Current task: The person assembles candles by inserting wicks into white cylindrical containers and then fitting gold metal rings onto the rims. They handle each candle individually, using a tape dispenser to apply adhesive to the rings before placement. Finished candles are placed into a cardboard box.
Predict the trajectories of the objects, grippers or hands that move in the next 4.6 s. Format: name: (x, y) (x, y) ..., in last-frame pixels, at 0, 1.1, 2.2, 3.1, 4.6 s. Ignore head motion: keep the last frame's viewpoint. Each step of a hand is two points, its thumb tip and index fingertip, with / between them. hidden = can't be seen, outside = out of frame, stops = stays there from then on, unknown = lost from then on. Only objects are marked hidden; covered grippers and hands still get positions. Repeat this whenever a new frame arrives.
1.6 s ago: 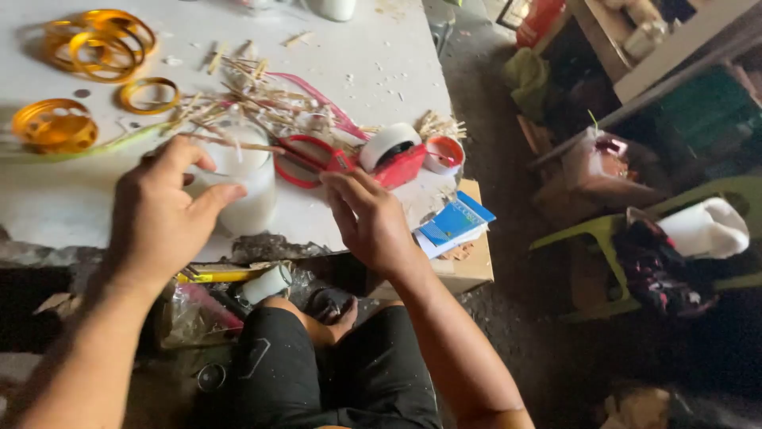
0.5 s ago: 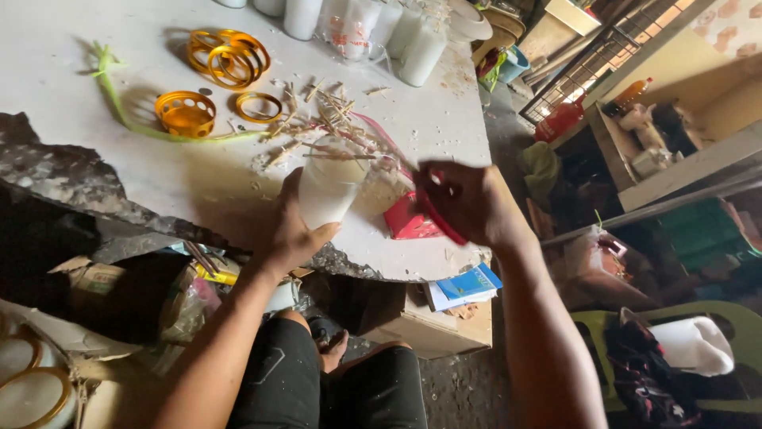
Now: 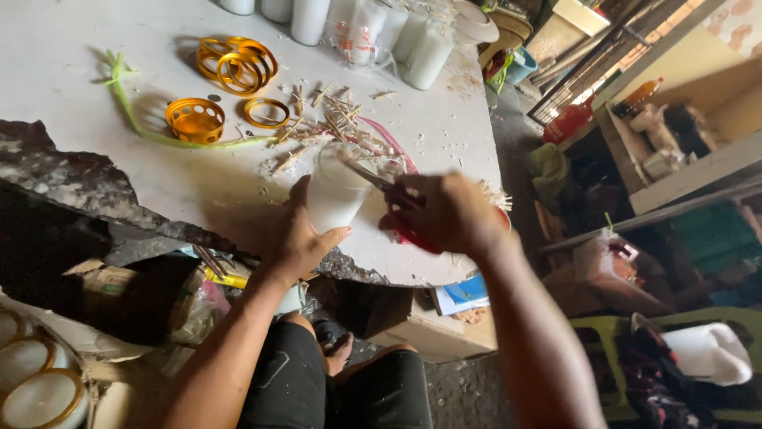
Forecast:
white candle in glass jar: (337, 191) (338, 188) (341, 192) (341, 192) (308, 288)
gold metal ring: (265, 113) (265, 113) (262, 110) (363, 327) (390, 201)
red-handled scissors: (399, 200) (415, 219) (365, 227) (374, 222) (374, 222)
left hand: (359, 226)/(324, 179) (356, 224)/(324, 177) (273, 131)/(270, 131) (339, 248)/(314, 207) (296, 268)/(303, 263)
right hand: (395, 217)/(388, 187) (403, 215)/(406, 194) (356, 225)/(367, 208) (381, 328)/(370, 309) (363, 214)/(392, 189)

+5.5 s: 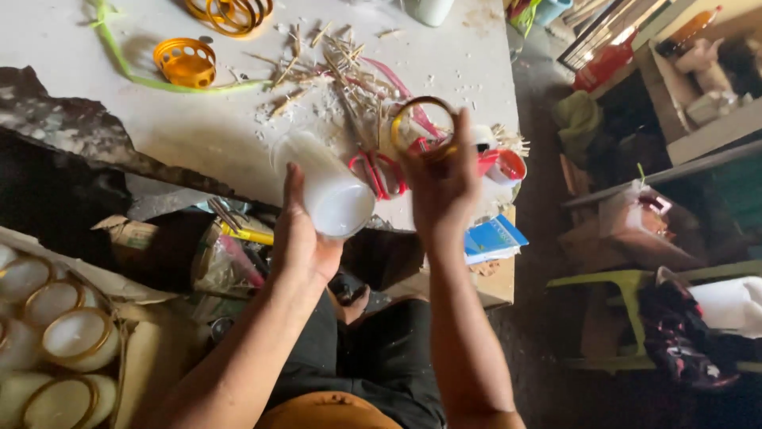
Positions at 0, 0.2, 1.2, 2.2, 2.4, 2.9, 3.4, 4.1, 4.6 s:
white candle in glass jar: (324, 186) (305, 190) (294, 239) (288, 236) (285, 240) (273, 245) (271, 236) (327, 153) (323, 152)
gold metal ring: (425, 129) (359, 204) (298, 214) (311, 205) (313, 211) (360, 171) (374, 163) (365, 131) (332, 127)
left hand: (290, 164)/(324, 164) (264, 164)/(308, 161) (261, 227)/(279, 218) (254, 230)/(297, 227) (245, 235)/(293, 228) (229, 240)/(294, 241) (241, 239)/(281, 221) (357, 174)/(300, 94) (352, 170)/(308, 89)
right hand: (416, 155)/(473, 118) (343, 246)/(354, 229) (319, 243)/(318, 181) (322, 219)/(340, 168) (310, 243)/(332, 178) (333, 197)/(362, 153) (373, 177)/(407, 138) (375, 107)/(370, 93) (341, 99)/(332, 93)

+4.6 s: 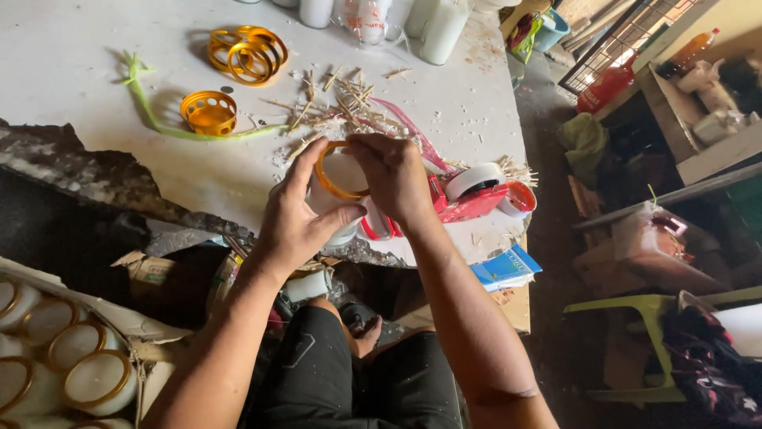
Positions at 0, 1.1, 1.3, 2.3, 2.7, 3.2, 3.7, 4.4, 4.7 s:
white candle in glass jar: (337, 194) (343, 191) (344, 193) (351, 199) stops
gold metal ring: (345, 170) (348, 171) (349, 173) (356, 177) (354, 171) stops
left hand: (365, 212)/(322, 137) (365, 214)/(325, 141) (367, 213)/(328, 142) (382, 218)/(335, 135) (376, 212)/(325, 148) (373, 205)/(327, 140) (368, 202)/(330, 142) (422, 271)/(417, 240) (469, 285)/(463, 262)
right hand: (353, 143)/(345, 138) (360, 151)/(348, 135) (362, 158)/(349, 138) (378, 212)/(397, 170) (378, 191)/(384, 160) (379, 196)/(392, 162) (374, 203)/(396, 165) (457, 228)/(500, 202) (495, 228)/(515, 201)

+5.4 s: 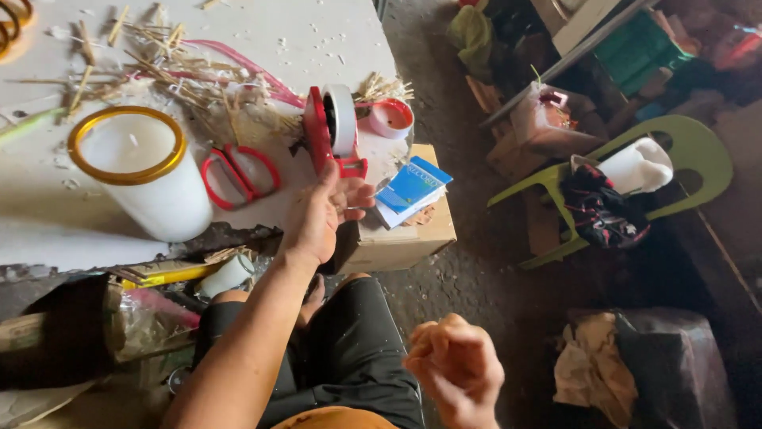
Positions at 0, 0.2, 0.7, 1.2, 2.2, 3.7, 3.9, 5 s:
white candle in glass jar: (145, 174) (145, 174) (145, 174) (145, 174) (172, 161) (154, 178) (148, 182) (150, 189)
gold metal ring: (127, 144) (127, 144) (127, 144) (127, 144) (160, 140) (138, 155) (132, 158) (136, 168)
strip of clear tape: (387, 262) (388, 254) (378, 232) (193, 174) (255, 222) (232, 197) (195, 144) hidden
left hand: (331, 163)/(363, 183) (354, 175)/(363, 181) (316, 199)/(330, 198) (42, 173)/(42, 170) (222, 160)/(95, 118) (200, 194)/(95, 113) (189, 210)/(98, 114) (193, 213)/(114, 127)
right hand: (408, 365)/(440, 335) (391, 354)/(414, 326) (414, 279)/(415, 269) (309, 194)/(301, 181) (292, 261)/(298, 246) (256, 195)/(250, 195) (203, 138)/(210, 127) (175, 135)/(146, 117)

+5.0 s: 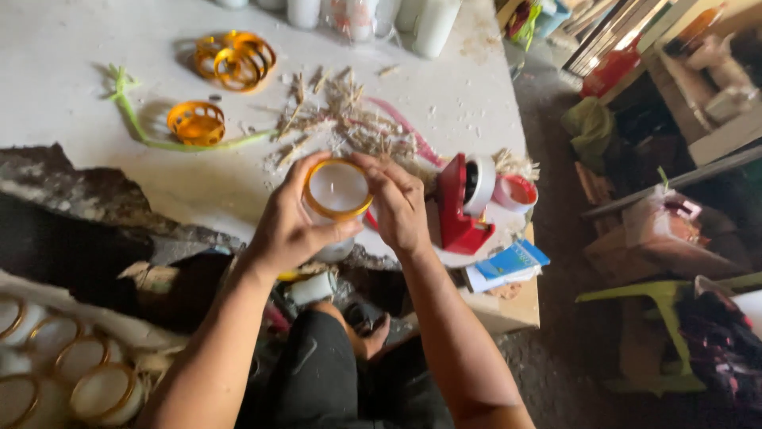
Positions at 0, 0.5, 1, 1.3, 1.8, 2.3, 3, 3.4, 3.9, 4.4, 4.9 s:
white candle in glass jar: (336, 205) (339, 195) (344, 193) (348, 184) (345, 194) (345, 194) (345, 194) (345, 194) (345, 194) (345, 194) (359, 185)
gold metal ring: (338, 188) (340, 177) (348, 173) (351, 166) (349, 169) (349, 169) (349, 169) (349, 169) (349, 169) (349, 169) (360, 169)
strip of clear tape: hidden hidden hidden hidden hidden hidden (479, 300) (430, 266) (378, 199) (401, 238) (419, 278)
left hand: (361, 232)/(331, 156) (373, 219)/(319, 151) (370, 211)/(307, 157) (375, 200)/(312, 153) (381, 256)/(320, 213) (488, 238)/(488, 250) (477, 236)/(479, 240) (373, 232)/(378, 232) (303, 153)/(306, 156) (330, 209)/(306, 133) (388, 196)/(328, 146)
right hand: (368, 171)/(351, 154) (378, 164)/(366, 148) (402, 200)/(397, 176) (382, 212)/(385, 172) (497, 207)/(500, 191) (477, 212)/(499, 183) (462, 374)/(477, 353) (487, 308)/(501, 293) (439, 241)/(439, 234) (418, 271)/(425, 258) (444, 266)/(445, 276)

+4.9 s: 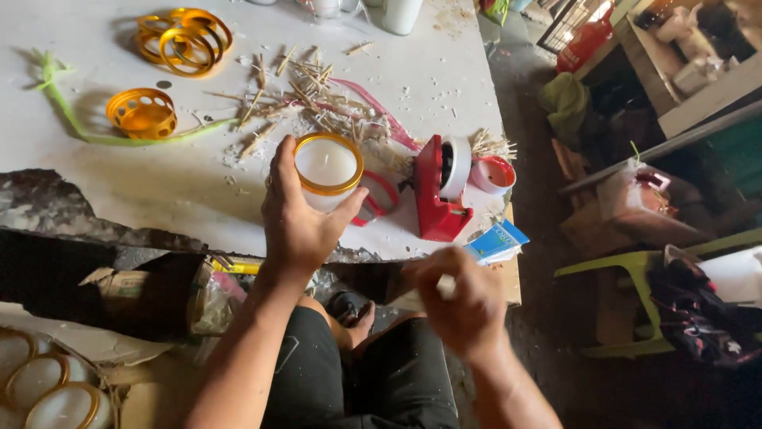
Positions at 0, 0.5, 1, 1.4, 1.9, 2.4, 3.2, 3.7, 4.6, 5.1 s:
white candle in glass jar: (327, 181) (311, 194) (305, 200) (295, 213) (305, 204) (310, 197) outside outside outside hidden
gold metal ring: (326, 163) (312, 171) (304, 180) (294, 192) (307, 181) (308, 195) outside outside outside hidden
left hand: (360, 191)/(289, 139) (325, 222)/(280, 128) (328, 224)/(293, 144) (297, 256)/(303, 132) (319, 240)/(288, 175) (344, 229)/(265, 162) outside outside outside unknown
right hand: (422, 265)/(423, 277) (351, 172)/(337, 160) (369, 205)/(369, 204) (320, 223)/(314, 140) (332, 150)/(318, 139) (349, 180)/(337, 164) (344, 341)/(339, 337) (344, 339)/(344, 338) (346, 340)/(350, 348) (353, 329)/(350, 325)

